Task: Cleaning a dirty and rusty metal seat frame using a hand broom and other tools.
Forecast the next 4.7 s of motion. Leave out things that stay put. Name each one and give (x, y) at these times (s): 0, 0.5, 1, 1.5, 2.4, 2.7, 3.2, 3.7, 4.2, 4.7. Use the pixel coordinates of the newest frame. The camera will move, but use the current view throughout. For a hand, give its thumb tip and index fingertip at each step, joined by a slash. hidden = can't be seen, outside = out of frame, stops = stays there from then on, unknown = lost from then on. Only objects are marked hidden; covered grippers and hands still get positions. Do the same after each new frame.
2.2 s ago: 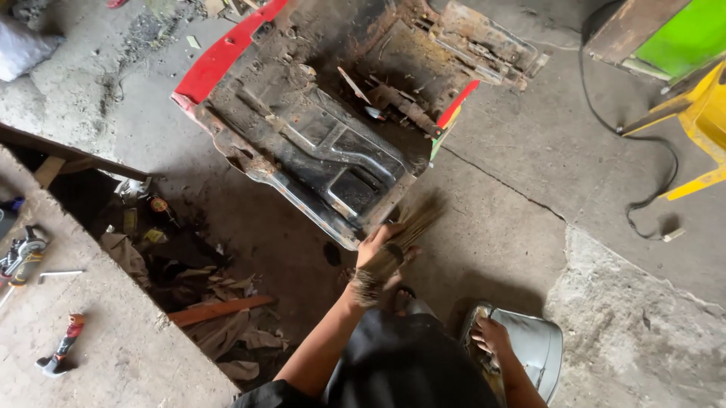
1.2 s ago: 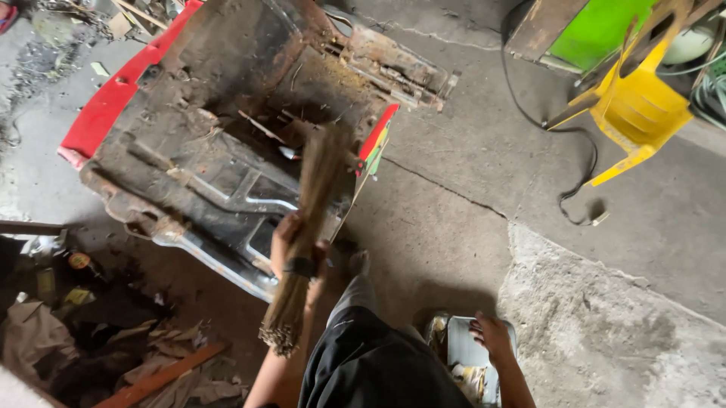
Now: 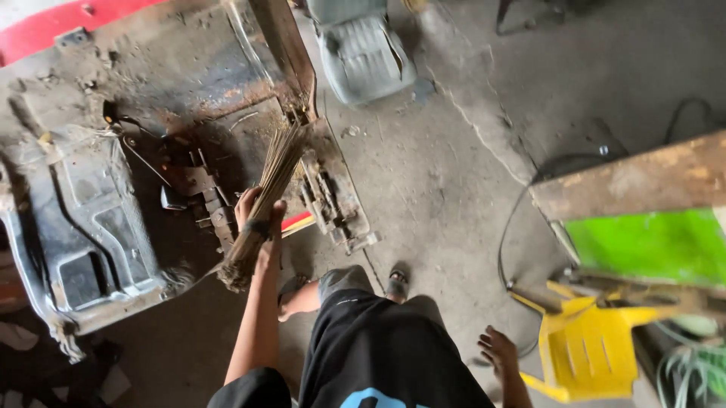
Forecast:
stick hand broom: (263, 210) (246, 198) (221, 182) (305, 204) (296, 195) (294, 187) (307, 163) (293, 173) (280, 179) (270, 203)
left hand: (281, 201)/(258, 188) (252, 179)/(249, 177) (247, 135)/(238, 141) (305, 161)/(296, 173) (299, 155)/(296, 164) (297, 147)/(287, 152) (296, 140)/(280, 139) (302, 134)/(293, 136) (287, 135)/(291, 148) (265, 156)/(274, 165)
right hand: (486, 331)/(484, 326) (494, 247)/(492, 252) (487, 183)/(490, 190) (444, 96)/(448, 100) (447, 114)/(453, 118) (447, 125)/(452, 128) (447, 124)/(453, 127) (446, 127)/(451, 130) (447, 126)/(452, 127) (443, 120)/(448, 124)

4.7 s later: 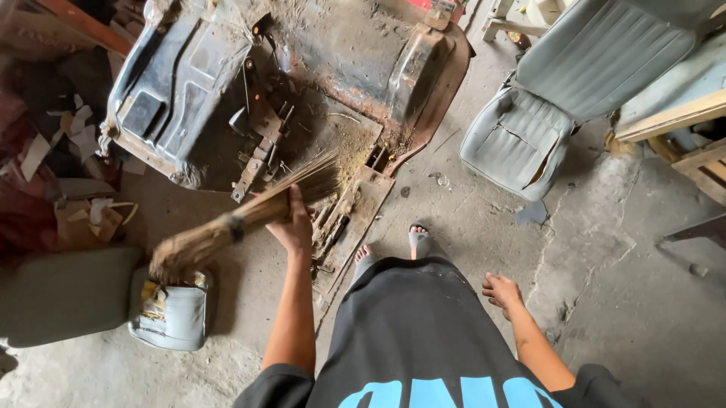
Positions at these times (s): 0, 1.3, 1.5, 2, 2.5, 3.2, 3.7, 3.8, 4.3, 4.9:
stick hand broom: (255, 215) (360, 230) (369, 238) (367, 255) (365, 258) (371, 261) (260, 246) (268, 245) (267, 235) (281, 226)
left hand: (292, 180)/(293, 189) (369, 270)/(356, 220) (369, 276)/(365, 229) (375, 284)/(371, 237) (373, 287)/(367, 243) (372, 286)/(365, 244) (278, 249)/(272, 232) (288, 246)/(282, 230) (283, 239)/(277, 227) (298, 220)/(295, 211)
right hand: (486, 272)/(488, 276) (425, 153)/(432, 136) (460, 141)/(450, 135) (460, 152)/(452, 159) (453, 163)/(449, 169) (453, 191)/(462, 197) (490, 225)/(503, 216) (484, 238)/(494, 234) (487, 315)/(491, 319) (495, 288)/(499, 292)

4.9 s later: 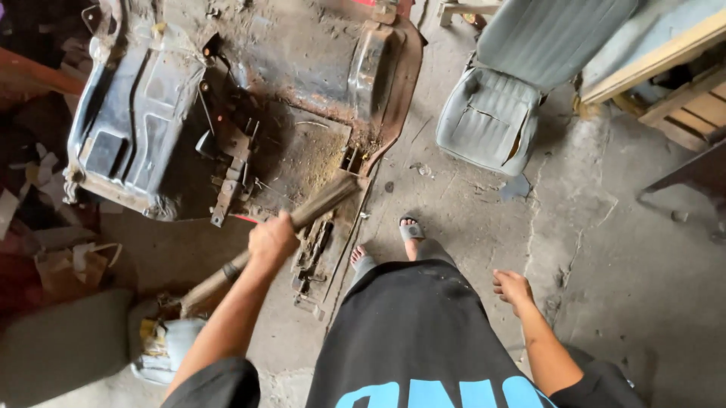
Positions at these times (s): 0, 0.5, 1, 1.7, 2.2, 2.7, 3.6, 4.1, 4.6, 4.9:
stick hand broom: (272, 241) (245, 217) (359, 198) (407, 199) (467, 118) (461, 88) (446, 82) (434, 69) (435, 72) (435, 87)
left hand: (289, 233)/(284, 224) (276, 213)/(258, 193) (369, 176)/(338, 180) (404, 184)/(375, 194) (423, 115)/(407, 139) (413, 88)/(403, 116) (402, 77)/(393, 108) (440, 91)/(428, 98) (424, 72)/(397, 87) (414, 92)/(400, 96)
right hand: (493, 270)/(498, 272) (490, 278)/(494, 281) (500, 97)/(503, 95) outside (362, 5)/outside (367, 4)/outside (364, 4)/outside (365, 5)/outside stops

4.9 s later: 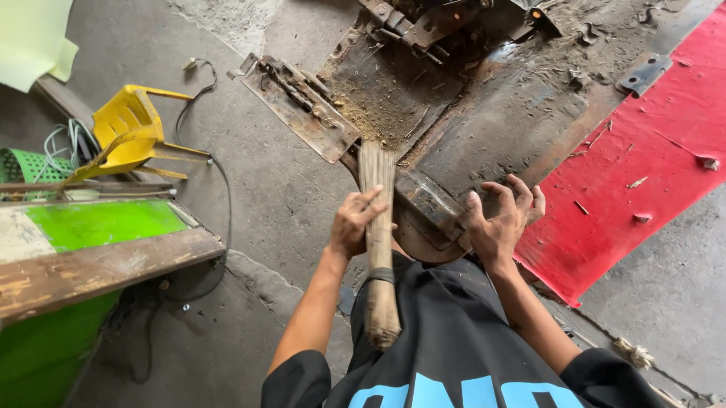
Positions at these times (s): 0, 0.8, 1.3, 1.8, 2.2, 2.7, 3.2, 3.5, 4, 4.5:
stick hand broom: (379, 240) (355, 237) (365, 237) (320, 234) (331, 229) (356, 234) (322, 230) (377, 237) (323, 208) (326, 142)
left hand: (386, 220)/(383, 205) (376, 206)/(363, 202) (380, 205)/(367, 208) (355, 192)/(350, 200) (356, 193)/(349, 202) (378, 204)/(365, 210) (363, 190)/(355, 196) (399, 203)/(383, 205) (371, 175)/(366, 183) (369, 125)/(360, 131)

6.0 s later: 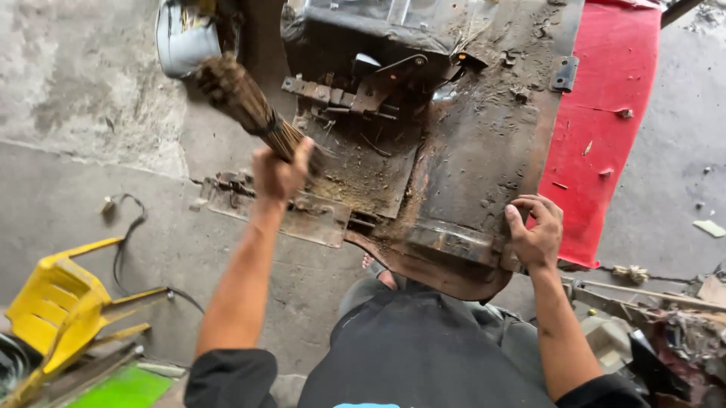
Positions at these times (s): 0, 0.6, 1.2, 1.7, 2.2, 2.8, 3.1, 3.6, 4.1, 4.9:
stick hand broom: (267, 122) (279, 118) (265, 111) (266, 174) (265, 196) (348, 263) (347, 239) (373, 215) (356, 227) (341, 244)
left hand: (319, 142)/(309, 151) (327, 144)/(315, 151) (326, 140)/(318, 142) (306, 157)/(304, 147) (305, 179)/(292, 162) (323, 265)/(330, 224) (360, 263)/(357, 210) (380, 216)/(366, 186) (368, 231)/(353, 201) (364, 255)/(352, 219)
right hand: (508, 206)/(514, 201) (511, 205)/(515, 201) (530, 218)/(533, 217) (523, 307)/(525, 306) (443, 276)/(444, 271) (377, 216)/(375, 219) (412, 235)/(438, 225) (468, 236)/(500, 223) (458, 243)/(483, 228) (451, 248)/(477, 233)

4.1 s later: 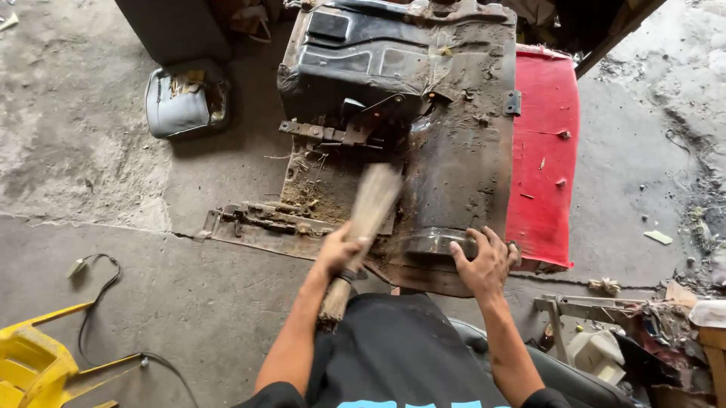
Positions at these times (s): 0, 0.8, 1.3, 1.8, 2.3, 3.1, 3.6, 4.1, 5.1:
stick hand broom: (357, 240) (348, 253) (308, 262) (287, 265) (257, 253) (237, 230) (355, 242) (195, 225) (206, 160)
left hand: (370, 241)/(352, 219) (370, 260)/(354, 231) (326, 259)/(315, 236) (305, 260)/(296, 238) (272, 249)/(248, 229) (279, 242)/(226, 213) (350, 279)/(339, 227) (214, 233)/(234, 205) (205, 174)/(220, 158)
right hand: (451, 247)/(470, 232) (445, 250)/(465, 234) (445, 247)/(466, 233) (445, 245)/(466, 232) (444, 243)/(466, 232) (447, 239)/(465, 229) (343, 234)/(366, 218) (333, 257)/(348, 242) (329, 332)/(335, 332)

